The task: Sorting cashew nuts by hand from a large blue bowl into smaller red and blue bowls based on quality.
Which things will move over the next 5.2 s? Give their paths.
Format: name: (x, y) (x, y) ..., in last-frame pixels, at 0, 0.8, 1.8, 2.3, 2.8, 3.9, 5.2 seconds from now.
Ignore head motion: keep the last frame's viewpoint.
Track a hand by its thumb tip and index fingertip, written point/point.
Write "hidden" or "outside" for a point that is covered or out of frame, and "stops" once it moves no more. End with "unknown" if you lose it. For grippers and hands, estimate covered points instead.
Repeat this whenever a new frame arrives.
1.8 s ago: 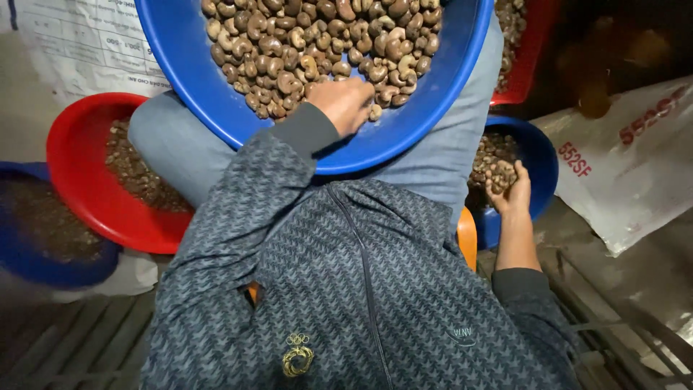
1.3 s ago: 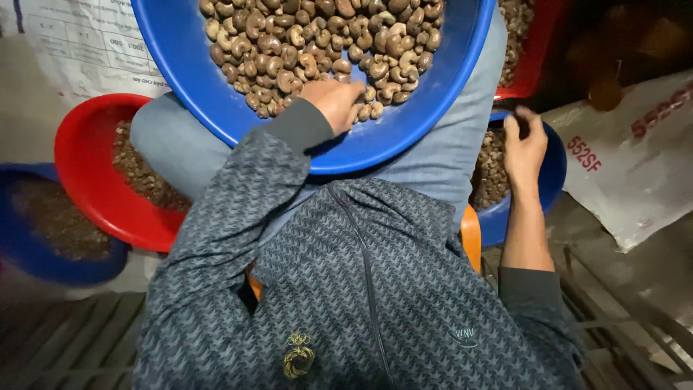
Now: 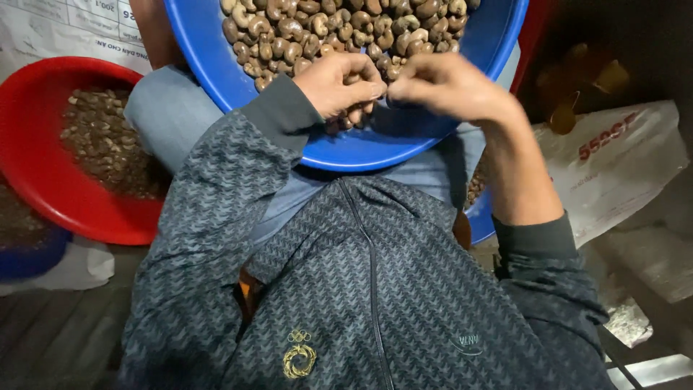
handful of cashew nuts: (357, 95) hidden hidden hidden hidden (343, 26) (333, 19)
left hand: (379, 90)/(377, 95) (376, 93)/(367, 83) (406, 68)/(402, 61) (376, 32)/(380, 33) outside (335, 26)/(336, 0) outside
right hand: (397, 94)/(400, 94) (432, 73)/(439, 77) (471, 18)/(467, 33) (451, 54)/(456, 50) (403, 81)/(413, 68) (398, 37)/(408, 21) (377, 82)/(369, 56)

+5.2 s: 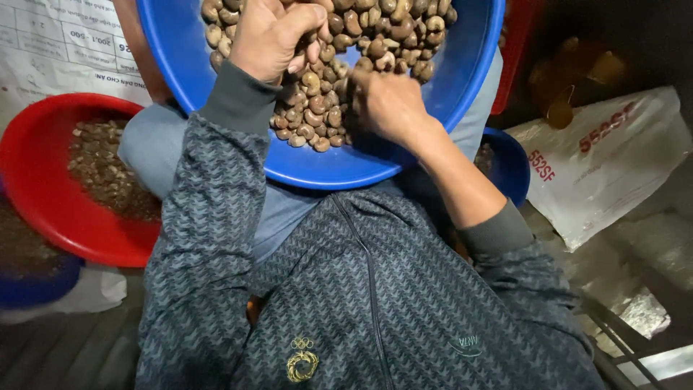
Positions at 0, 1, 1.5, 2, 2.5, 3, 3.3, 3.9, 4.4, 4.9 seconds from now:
handful of cashew nuts: hidden (430, 64) (430, 67) (429, 71) (428, 75) (451, 62) hidden hidden hidden (374, 64)
handful of cashew nuts: (307, 41) hidden hidden (300, 27) (312, 32) hidden hidden hidden hidden (347, 51)
left hand: (318, 14)/(326, 8) (341, 66)/(342, 64) (357, 52)/(361, 45) outside (330, 30)/(333, 31) (340, 76)/(330, 65) (349, 62)/(340, 54) (355, 61)/(351, 54) (351, 74)/(341, 69) (355, 44)/(356, 42)
right hand: (362, 94)/(353, 69) (418, 32)/(428, 54) (382, 73)/(388, 69) (358, 82)/(359, 77) (444, 34)/(409, 38) (458, 4)/(445, 34) (429, 56)/(422, 51) (391, 108)/(387, 84) (396, 58)/(401, 57) (374, 66)/(368, 69)

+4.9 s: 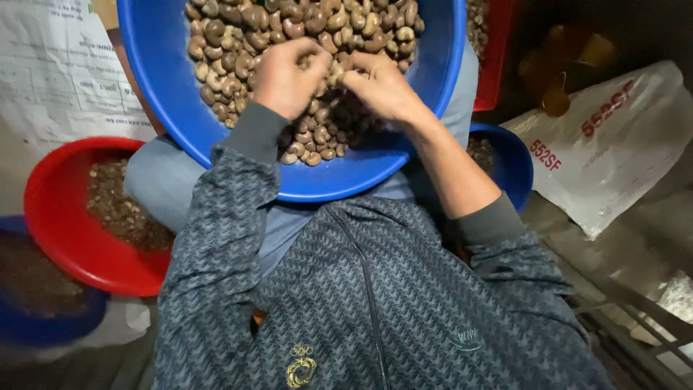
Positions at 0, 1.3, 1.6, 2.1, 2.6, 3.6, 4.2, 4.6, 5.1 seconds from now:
handful of cashew nuts: (346, 76) (330, 85) (454, 99) (462, 173) hidden hidden hidden hidden hidden
left hand: (325, 59)/(326, 57) (252, 62)/(253, 52) (239, 81)/(240, 72) (249, 79)/(249, 71) (312, 123)/(318, 110) (301, 79)/(301, 71) (293, 71)/(295, 67) (294, 70)/(294, 67) (304, 76)/(308, 69)
right hand: (346, 78)/(341, 81) (336, 22)/(323, 52) (479, 57)/(448, 63) (477, 156)/(464, 158) (452, 169)/(462, 172) (364, 105)/(368, 95) (344, 128)/(317, 88) (376, 70)/(372, 57) (420, 24)/(427, 0)

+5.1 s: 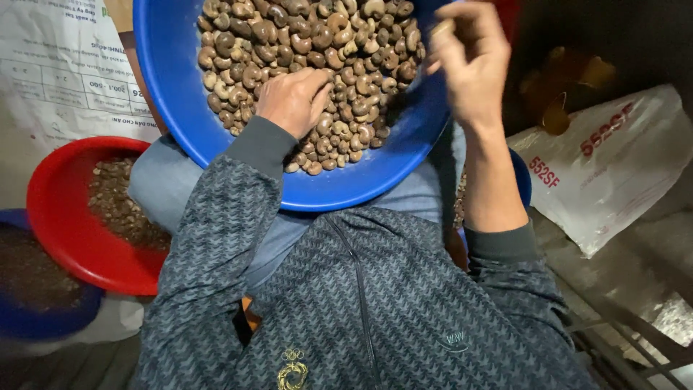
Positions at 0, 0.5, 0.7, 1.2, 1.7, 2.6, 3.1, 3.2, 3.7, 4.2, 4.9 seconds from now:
handful of cashew nuts: (446, 30) (471, 18) (472, 21) hidden hidden hidden (414, 48) (400, 54) hidden hidden hidden
left hand: (323, 83)/(326, 77) (380, 108)/(390, 95) (384, 103)/(387, 94) (376, 77)/(375, 47) (377, 77)/(376, 61) (297, 43)/(303, 43) (284, 38)/(293, 46) (285, 50)/(295, 44) (293, 50)/(302, 49) (315, 66)/(316, 65) (321, 49)/(324, 44)
right hand: (437, 36)/(445, 13) (476, 20)/(473, 6) (472, 20)/(473, 6) (484, 21)/(487, 5) (488, 29)/(496, 4) (411, 44)/(414, 40) (425, 16)/(409, 14) (393, 12)/(387, 18) (374, 44)/(376, 19) (378, 36)/(382, 19) (375, 59)/(369, 67)

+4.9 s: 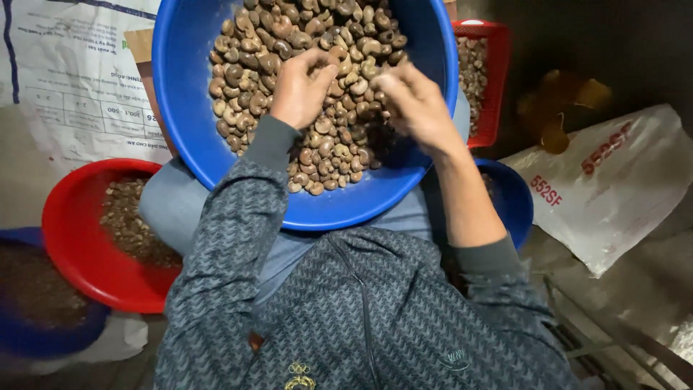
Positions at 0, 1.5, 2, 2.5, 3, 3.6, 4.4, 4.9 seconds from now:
handful of cashew nuts: hidden hidden hidden (428, 96) hidden hidden hidden (389, 107)
left hand: (331, 70)/(334, 65) (299, 115)/(305, 110) (312, 110)/(311, 106) (309, 119)/(312, 114) (301, 84)/(308, 61) (305, 104)/(321, 91) (308, 112)/(319, 109) (332, 96)/(318, 87)
right hand: (385, 79)/(378, 86) (403, 84)/(408, 87) (405, 75)/(415, 71) (457, 70)/(427, 66) (380, 90)/(389, 77) (364, 96)/(369, 88) (344, 101)/(350, 91) (396, 79)/(390, 93)

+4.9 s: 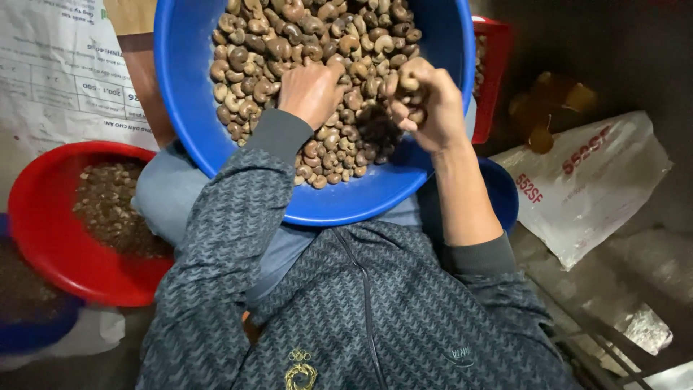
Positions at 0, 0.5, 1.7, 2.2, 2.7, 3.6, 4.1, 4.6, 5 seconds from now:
handful of cashew nuts: (412, 97) (395, 68) (427, 67) (433, 59) (423, 71) hidden hidden hidden hidden
left hand: (344, 84)/(331, 74) (344, 53)/(344, 49) (334, 42)/(338, 40) (354, 62)/(347, 71) (372, 30)/(354, 13) (320, 15)/(338, 25) (353, 31)/(352, 36) (363, 35)/(351, 25) (315, 69)/(317, 68)
right hand: (422, 69)/(414, 83) (370, 68)/(380, 64) (439, 31)/(413, 18) (449, 9)/(428, 33) (423, 34)/(411, 33) (395, 33)/(396, 16) (401, 45)/(406, 24) (401, 47)/(399, 20) (389, 53)/(399, 44)

